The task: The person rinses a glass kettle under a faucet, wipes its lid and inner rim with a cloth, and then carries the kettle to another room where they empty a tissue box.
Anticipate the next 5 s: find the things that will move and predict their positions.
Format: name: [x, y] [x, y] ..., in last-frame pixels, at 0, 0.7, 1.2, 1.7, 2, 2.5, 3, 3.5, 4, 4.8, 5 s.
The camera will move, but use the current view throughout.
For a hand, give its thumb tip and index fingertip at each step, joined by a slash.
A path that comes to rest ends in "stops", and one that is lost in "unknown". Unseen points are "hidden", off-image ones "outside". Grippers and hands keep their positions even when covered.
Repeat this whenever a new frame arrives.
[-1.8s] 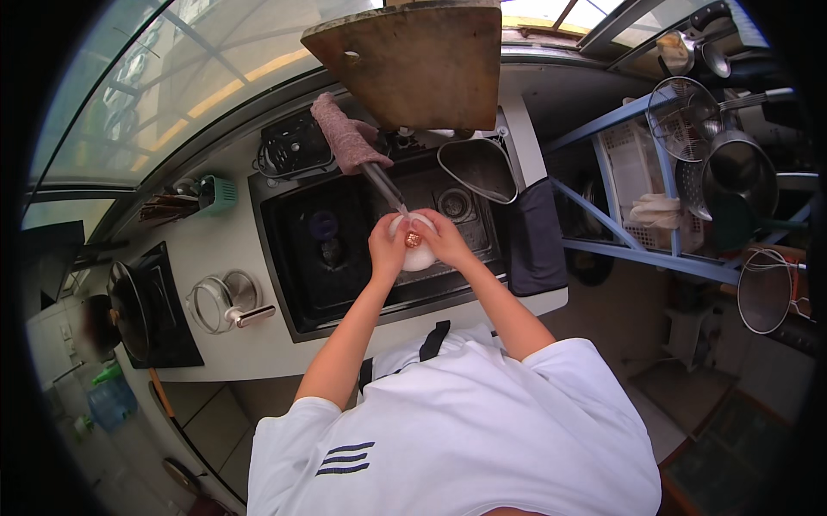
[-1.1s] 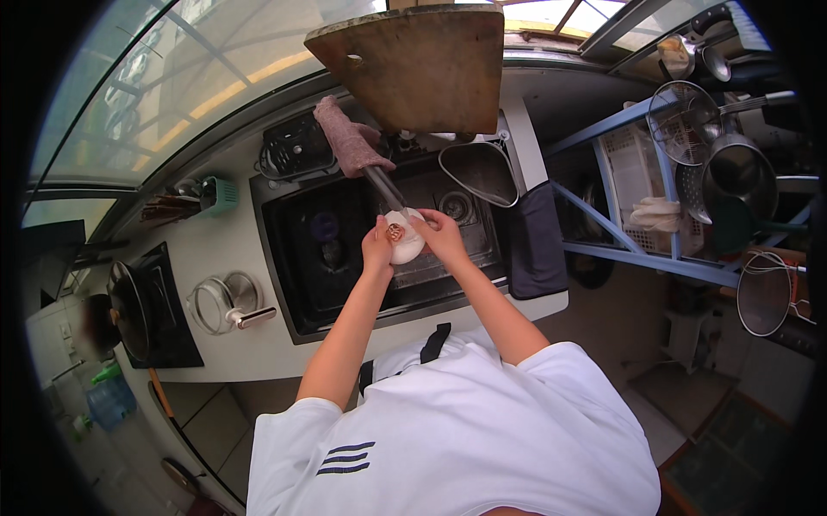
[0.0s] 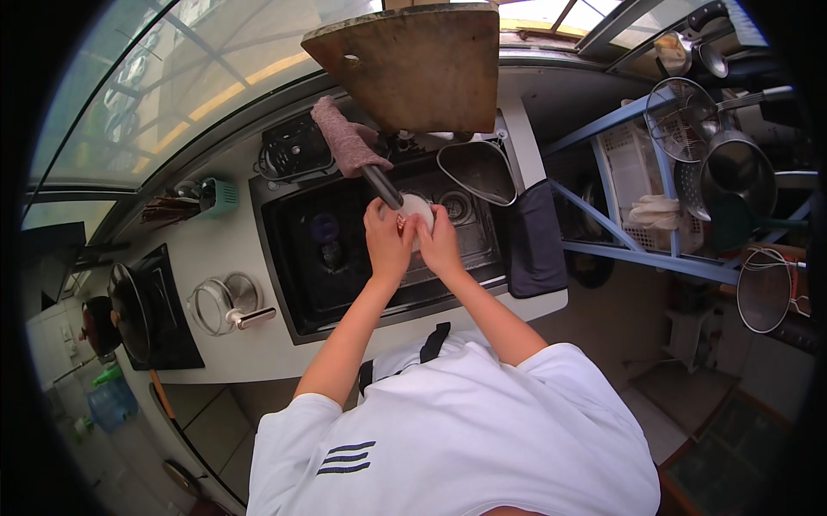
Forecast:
white kettle lid with copper knob: [412, 217] [404, 230] [392, 230] [423, 217] [410, 237] [407, 217] [406, 223] [408, 227] [401, 219] [418, 219] [396, 235]
left hand: [414, 218]/[396, 206] [391, 212]/[390, 210] [391, 218]/[388, 208] [415, 206]/[408, 198] [397, 203]/[408, 210] [418, 211]/[416, 210] [405, 210]/[404, 213] [388, 206]/[399, 213] [406, 212]/[408, 217] [412, 222]/[402, 204] [381, 195]/[399, 202]
right hand: [419, 215]/[428, 207] [417, 223]/[423, 214] [410, 228]/[417, 212] [428, 216]/[425, 224] [415, 221]/[412, 230] [416, 207]/[425, 212] [405, 230]/[412, 219] [409, 234]/[413, 228] [408, 214]/[416, 215] [415, 213]/[412, 220] [402, 221]/[405, 226]

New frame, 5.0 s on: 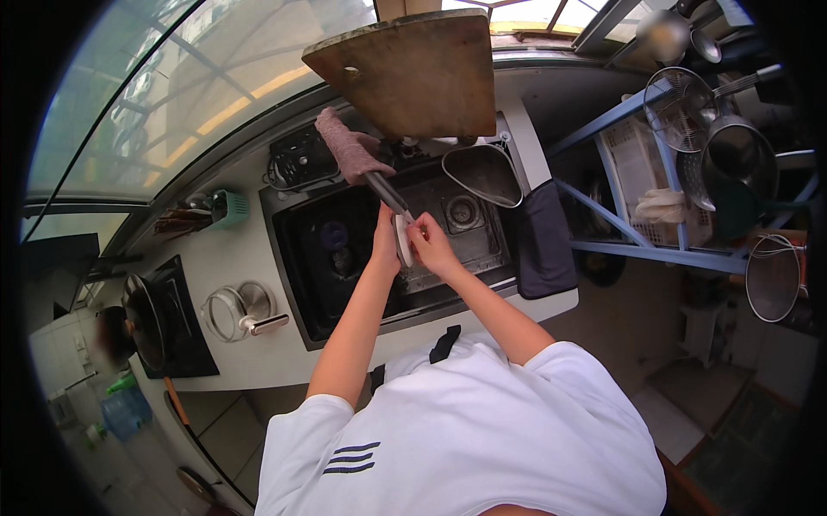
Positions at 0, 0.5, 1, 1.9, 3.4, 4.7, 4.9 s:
white kettle lid with copper knob: [403, 240] [404, 226] [409, 229] [418, 231] [491, 210] [227, 323] [216, 317]
left hand: [386, 202]/[405, 208] [404, 219]/[405, 219] [397, 237]/[405, 230] [396, 228]/[406, 228] [366, 203]/[365, 191] [337, 349]/[328, 347] [322, 363]/[315, 362]
right hand: [409, 226]/[412, 232] [410, 230]/[418, 221] [426, 228]/[436, 206] [421, 237]/[429, 226] [491, 226]/[499, 213] [233, 320]/[222, 310] [220, 315]/[213, 307]

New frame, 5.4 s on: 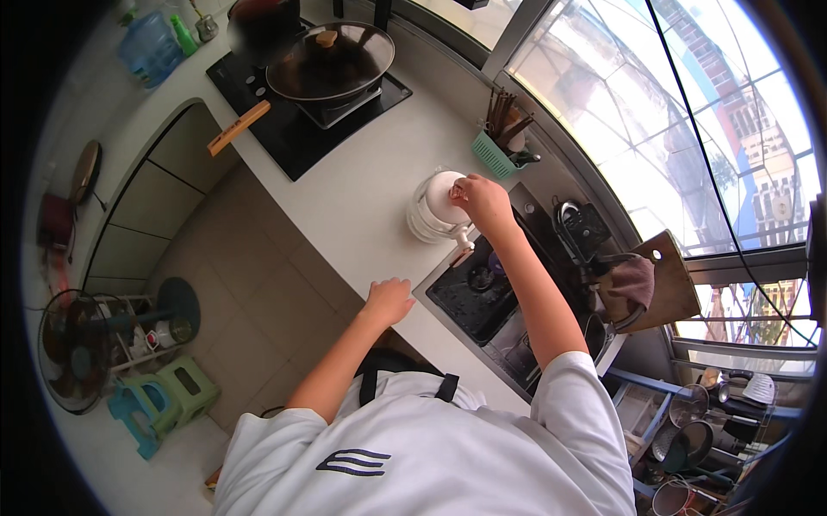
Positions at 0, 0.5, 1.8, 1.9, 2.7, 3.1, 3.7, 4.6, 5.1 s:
white kettle lid with copper knob: [448, 197] [447, 196] [620, 342] [609, 365] [616, 408] [633, 418] [630, 432] [627, 426] [626, 427]
glass kettle with white handle: [433, 213] [433, 213] [566, 322] [576, 343] [607, 394] [607, 389] [631, 421] stops
left hand: [412, 302]/[403, 292] [416, 299]/[406, 289] [470, 275]/[464, 255] [542, 266]/[550, 248] [646, 390]/[640, 359] [640, 382]/[657, 353] [672, 423]/[662, 415] [654, 397]/[654, 394] [654, 402]/[652, 399]
right hand: [460, 199]/[461, 194] [457, 200]/[458, 193] [612, 382]/[596, 386] [612, 406]/[597, 409] [619, 447]/[605, 443] [629, 449]/[615, 447] [633, 469]/[624, 463] stops

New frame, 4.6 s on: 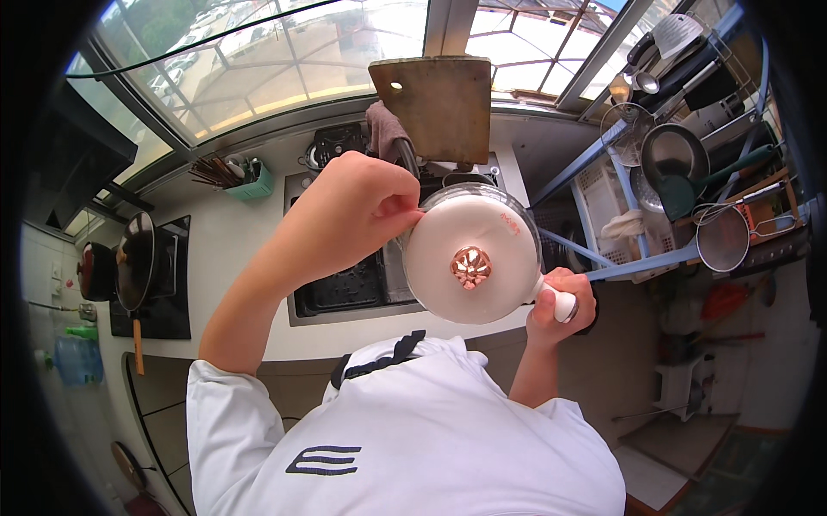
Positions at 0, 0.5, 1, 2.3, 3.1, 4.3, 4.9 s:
white kettle lid with copper knob: [472, 259] [483, 259] [480, 266] [531, 270] [533, 259] [624, 257] [618, 377]
glass kettle with white handle: [463, 249] [468, 247] [468, 251] [477, 265] [489, 249] [579, 253] [548, 339]
left hand: [407, 215]/[397, 214] [416, 218]/[406, 219] [423, 220]/[413, 221] [497, 272]/[532, 195] [486, 247]/[485, 217] [580, 303]/[583, 229] [507, 322]/[538, 362]
right hand: [542, 287]/[550, 283] [550, 283]/[554, 283] [550, 287]/[555, 286] [559, 282]/[551, 260] [570, 279]/[556, 289] [623, 304]/[613, 314] [589, 415]/[573, 415]

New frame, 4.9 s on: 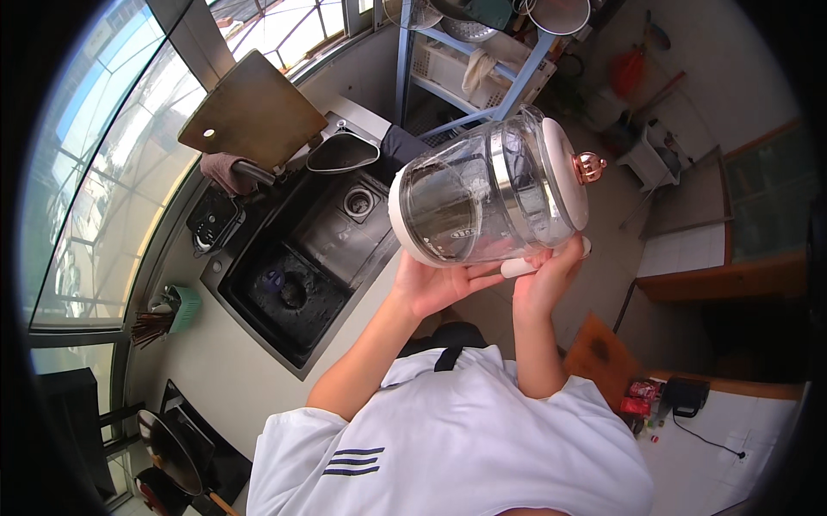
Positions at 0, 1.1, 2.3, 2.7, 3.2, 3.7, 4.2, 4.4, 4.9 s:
white kettle lid with copper knob: [567, 174] [699, 270] [726, 289] [742, 331] [755, 360] [751, 365] [757, 367] [755, 368] [760, 359]
glass kettle with white handle: [476, 196] [679, 252] [725, 282] [740, 320] [750, 347] [749, 351] [755, 353] [754, 355] [758, 348]
left hand: [429, 215]/[489, 223] [673, 209]/[679, 223] [642, 243]/[641, 239] [692, 282]/[692, 279] [732, 314]/[732, 311] [703, 283]/[704, 278] [700, 281]/[701, 273] [696, 280]/[696, 271] [705, 293]/[703, 286]
right hand: [574, 227]/[561, 238] [698, 293]/[693, 295] [723, 308]/[720, 307] [739, 342]/[736, 341] [749, 366]/[746, 365] [745, 369]/[743, 367] [751, 370]/[749, 368] [750, 371]/[748, 369] [755, 365]/[753, 363]

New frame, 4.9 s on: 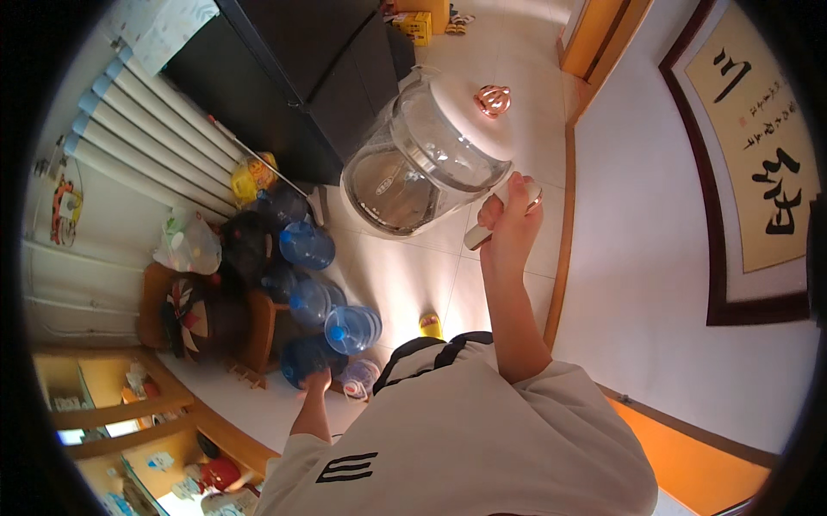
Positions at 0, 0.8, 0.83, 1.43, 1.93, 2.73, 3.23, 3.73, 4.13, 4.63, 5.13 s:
white kettle lid with copper knob: [473, 116] [515, 13] [514, 11] outside outside outside outside outside outside outside outside
glass kettle with white handle: [417, 161] [490, 21] [490, 19] outside outside outside outside outside outside stops
left hand: [329, 364]/[319, 367] [511, 17]/[506, 19] [512, 7]/[507, 12] outside outside outside outside outside outside outside outside
right hand: [522, 176]/[519, 200] [528, 30]/[525, 34] [526, 26]/[523, 31] outside/[481, 2] outside outside outside outside outside outside outside

